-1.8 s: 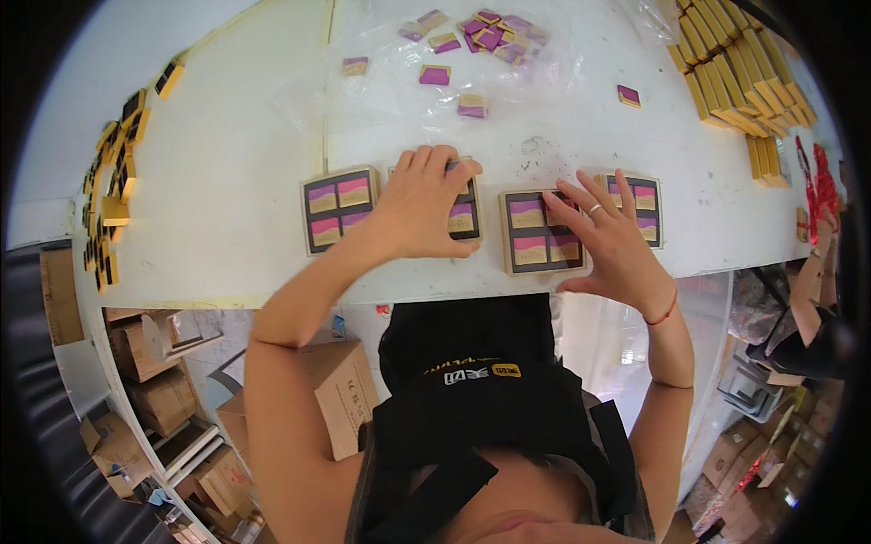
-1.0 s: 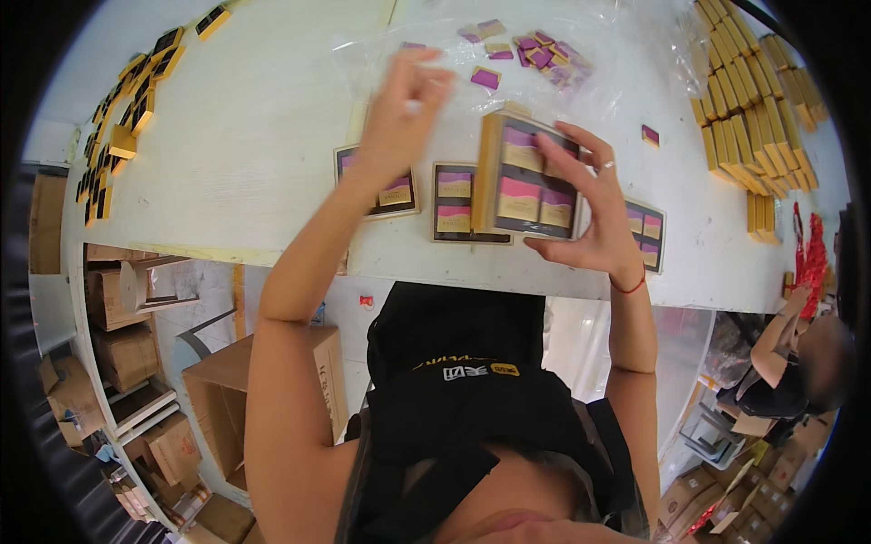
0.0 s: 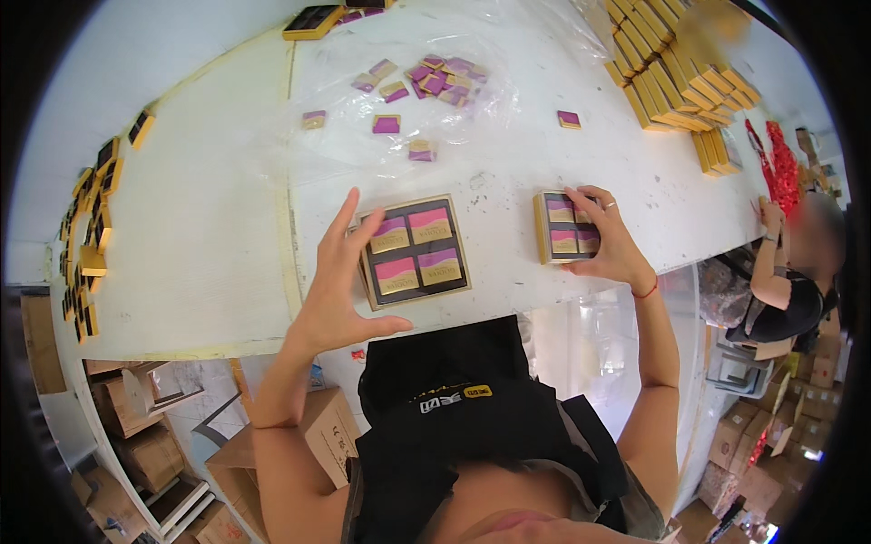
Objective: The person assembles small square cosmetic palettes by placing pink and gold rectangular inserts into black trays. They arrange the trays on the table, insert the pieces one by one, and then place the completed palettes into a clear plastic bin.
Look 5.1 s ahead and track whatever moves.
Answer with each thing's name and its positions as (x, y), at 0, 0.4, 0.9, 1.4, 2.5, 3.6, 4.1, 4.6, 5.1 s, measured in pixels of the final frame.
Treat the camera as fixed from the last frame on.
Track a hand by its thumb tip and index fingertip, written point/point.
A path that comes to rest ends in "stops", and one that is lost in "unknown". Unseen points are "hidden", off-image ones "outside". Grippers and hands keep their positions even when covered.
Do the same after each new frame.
filled gold palette: (570, 224) (381, 276) (560, 224) (695, 151) (642, 170) (666, 164) stops
filled gold palette: (546, 234) (573, 237) (609, 241) (691, 175) hidden hidden hidden hidden hidden
clear plastic bag of inserts: (422, 92) (422, 92) (422, 92) (422, 92) (422, 92) (413, 96) (459, 85) (452, 108) (452, 108)
black tray with gold rim: (313, 22) (313, 22) (313, 22) (313, 22) (313, 22) (313, 22) (313, 22) (284, 24) (276, 36)
left hand: (400, 304)/(372, 211) (296, 280)/(346, 236) (547, 223)/(551, 213) (701, 145)/(683, 147) (467, 221)/(475, 214) (347, 69)/(332, 68) (372, 14)/(364, 11) (364, 20)/(325, 17) (394, 26)/(373, 15)
right hand: (569, 268)/(567, 188) (424, 322)/(382, 232) (588, 280)/(612, 229) (709, 170)/(708, 187) (632, 193)/(656, 171) (480, 110)/(502, 90) (549, 110)/(556, 93) (525, 122)/(532, 102) (519, 129)/(531, 103)

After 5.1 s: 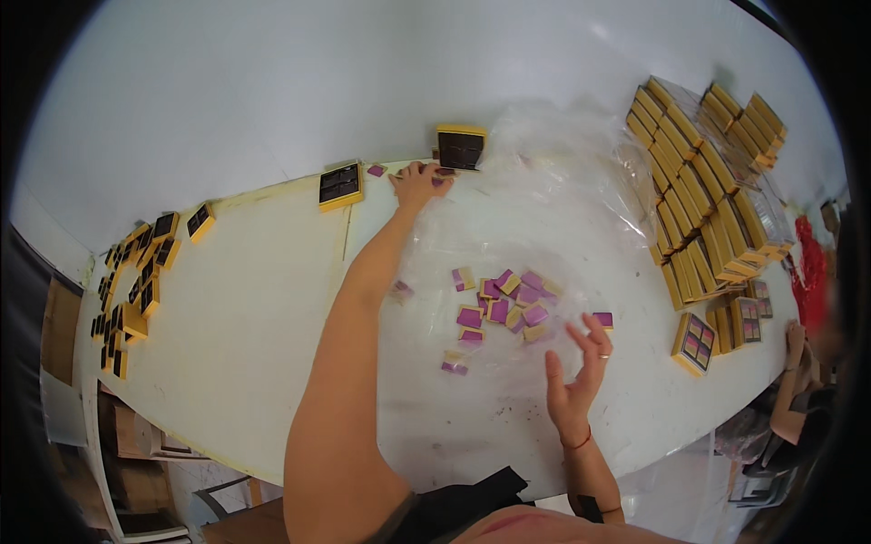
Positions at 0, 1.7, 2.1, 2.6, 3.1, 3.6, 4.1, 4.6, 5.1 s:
clear plastic bag of inserts: (497, 306) (482, 322) (469, 320) stops
black tray with gold rim: (461, 147) (468, 236) (543, 207) (501, 464) (532, 456) (505, 459) stops
black tray with gold rim: (340, 185) (340, 185) (326, 200) (310, 434) (415, 457) (436, 451) stops
black tray with gold rim: (133, 321) (133, 321) (133, 321) (133, 321) (133, 321) (133, 321) (133, 321) (134, 335) (294, 418)
left hand: (456, 188)/(437, 169) (451, 247)/(459, 227) (336, 227)/(329, 213) (324, 463)/(311, 458) (422, 487)/(410, 466) (347, 438)/(320, 407) (162, 334)/(140, 348) (153, 318)/(143, 326) (283, 427)/(273, 396)
right hand: (554, 354)/(571, 329) (480, 208)/(468, 217) (572, 209)/(561, 201) (535, 456)/(545, 429) (573, 463)/(583, 452) (586, 438)/(598, 419) (624, 426)/(635, 415) (634, 456)/(621, 441) (631, 452)/(621, 435)

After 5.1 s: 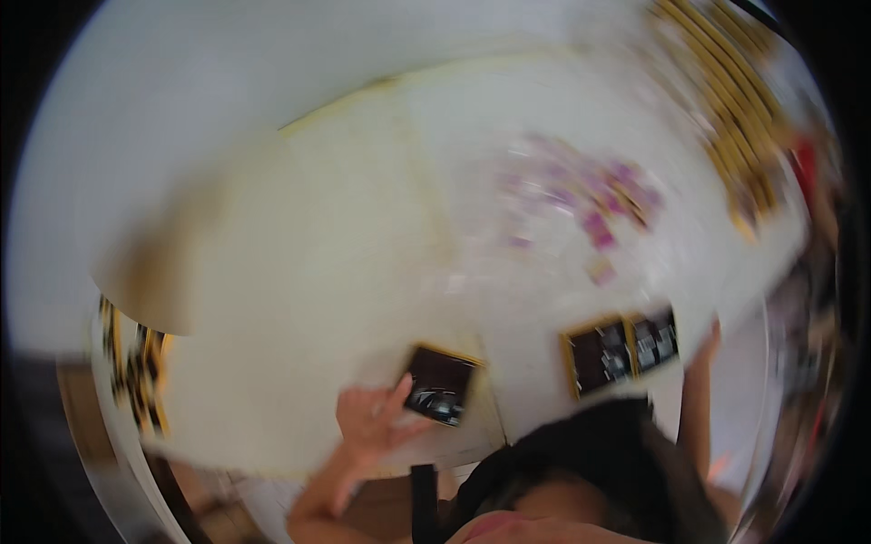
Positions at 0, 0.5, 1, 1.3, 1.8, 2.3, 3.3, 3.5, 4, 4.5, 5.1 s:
black tray with gold rim: (653, 340) (653, 340) (653, 340) (653, 332) (693, 306) stops
black tray with gold rim: (599, 355) (599, 355) (599, 355) (599, 355) (657, 325) (649, 322) stops
black tray with gold rim: (440, 384) (495, 388) (495, 388) (495, 388) (600, 335) stops
black tray with gold rim: hidden hidden (272, 388) (390, 412) (524, 365) (526, 372) stops
pink and gold insert: hidden hidden hidden hidden hidden (499, 244) (571, 312) (550, 363) (516, 369) stops
pink and gold insert: hidden hidden hidden hidden hidden hidden (595, 227) (592, 302) (548, 385) (536, 375) (543, 367)
left hand: (404, 403)/(387, 371) (180, 309)/(165, 320) (297, 394)/(276, 382) (467, 441)/(432, 413) (567, 361)/(572, 343) (471, 247)/(471, 226) (560, 311)/(549, 292) (530, 362)/(535, 328) (496, 360)/(503, 341) (497, 356)/(510, 338) (491, 361)/(508, 342)
right hand: (711, 316)/(696, 304) (717, 313)/(702, 304) (714, 328)/(720, 321) (635, 376)/(645, 331) (674, 340)/(680, 318) (578, 269)/(575, 241) (595, 232)/(594, 226) (614, 299)/(602, 300) (571, 389)/(559, 379) (553, 382)/(545, 370) (553, 371)/(555, 367)

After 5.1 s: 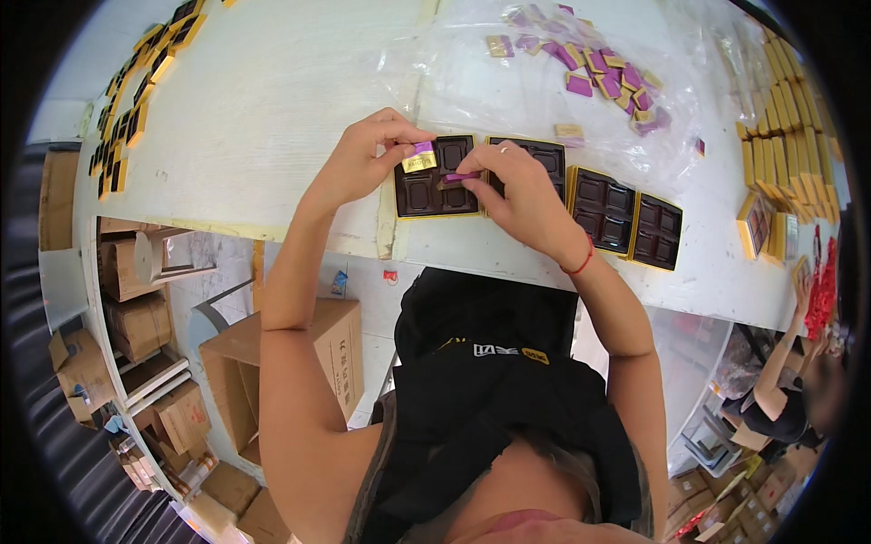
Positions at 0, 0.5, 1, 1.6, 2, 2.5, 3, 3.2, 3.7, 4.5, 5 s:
black tray with gold rim: (437, 177) (436, 178) (437, 171) (437, 171) (437, 171) (435, 171) (445, 166) (462, 181) stops
pink and gold insert: (418, 156) (420, 165) (379, 181) (415, 185) (422, 182) (417, 190) stops
pink and gold insert: (459, 180) (462, 189) (454, 147) (450, 152) (451, 152) (459, 150) stops
pink and gold insert: hidden hidden hidden hidden hidden hidden hidden hidden (605, 76) (633, 203) (616, 214)
left hand: (411, 151)/(435, 137) (430, 175)/(429, 146) (399, 180)/(376, 165) (417, 178)/(402, 167) (418, 189)/(417, 165) (416, 202)/(421, 168) (430, 194)/(429, 157) (486, 91)/(494, 78) (560, 125)/(557, 112) (557, 144)/(549, 129) (560, 73)/(560, 55)
right hand: (468, 189)/(470, 181) (474, 193)/(472, 181) (464, 152)/(462, 143) (463, 145)/(458, 139) (472, 158)/(463, 151) (480, 371)/(462, 351) (499, 408)/(479, 375) (588, 108)/(581, 94) (604, 74)/(609, 68) (641, 228)/(656, 223) (631, 223)/(637, 195)

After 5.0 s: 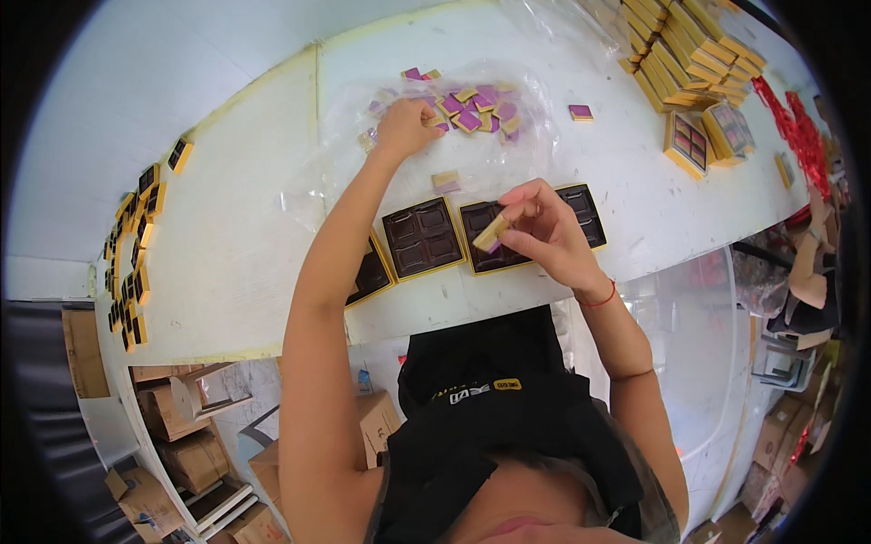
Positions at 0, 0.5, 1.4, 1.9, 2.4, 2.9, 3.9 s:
pink and gold insert: (491, 234) (442, 211) (433, 223) stops
pink and gold insert: (435, 122) (389, 217) (419, 259) stops
pink and gold insert: hidden hidden hidden (446, 106) (454, 149) (489, 234) (497, 246)
pink and gold insert: hidden hidden hidden (465, 116) (512, 222) (528, 200) (513, 215)
left hand: (435, 131)/(429, 114) (388, 210)/(384, 196) (425, 280)/(416, 253) (447, 113)/(449, 100) (439, 141)/(448, 128) (485, 245)/(490, 231) (487, 251)/(484, 241)
right hand: (506, 234)/(498, 208) (447, 210)/(436, 197) (448, 240)/(434, 227) (468, 120)/(469, 111) (519, 222)/(499, 215) (532, 204)/(526, 198) (526, 214)/(504, 207)

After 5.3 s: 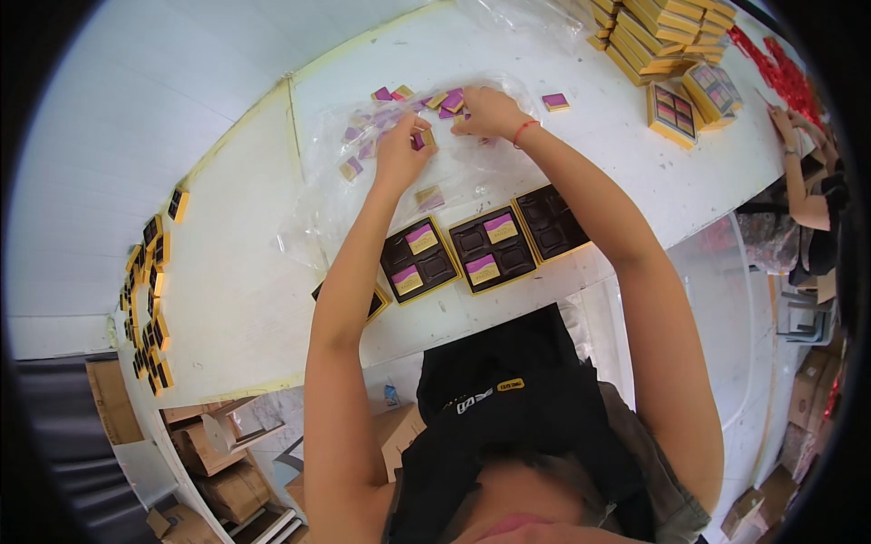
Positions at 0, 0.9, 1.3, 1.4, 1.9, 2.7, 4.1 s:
clear plastic bag of inserts: (408, 136) (408, 136) (408, 136) (408, 136) (408, 136) (408, 136) (437, 120)
pink and gold insert: (421, 140) (558, 233) (557, 234) (559, 237) (540, 240) (502, 247) hidden
pink and gold insert: (463, 122) (584, 184) (564, 199) (566, 202) (545, 206) (504, 215) hidden
left hand: (433, 148)/(426, 128) (550, 230)/(553, 221) (547, 260)/(554, 237) (543, 268)/(553, 241) (571, 295)/(595, 256) (538, 392)/(543, 379) (364, 158)/(360, 153)
right hand: (463, 129)/(466, 106) (582, 181)/(566, 174) (568, 198)/(562, 193) (570, 200)/(564, 193) (513, 174)/(499, 165) (498, 138)/(496, 121) (570, 161)/(576, 125)

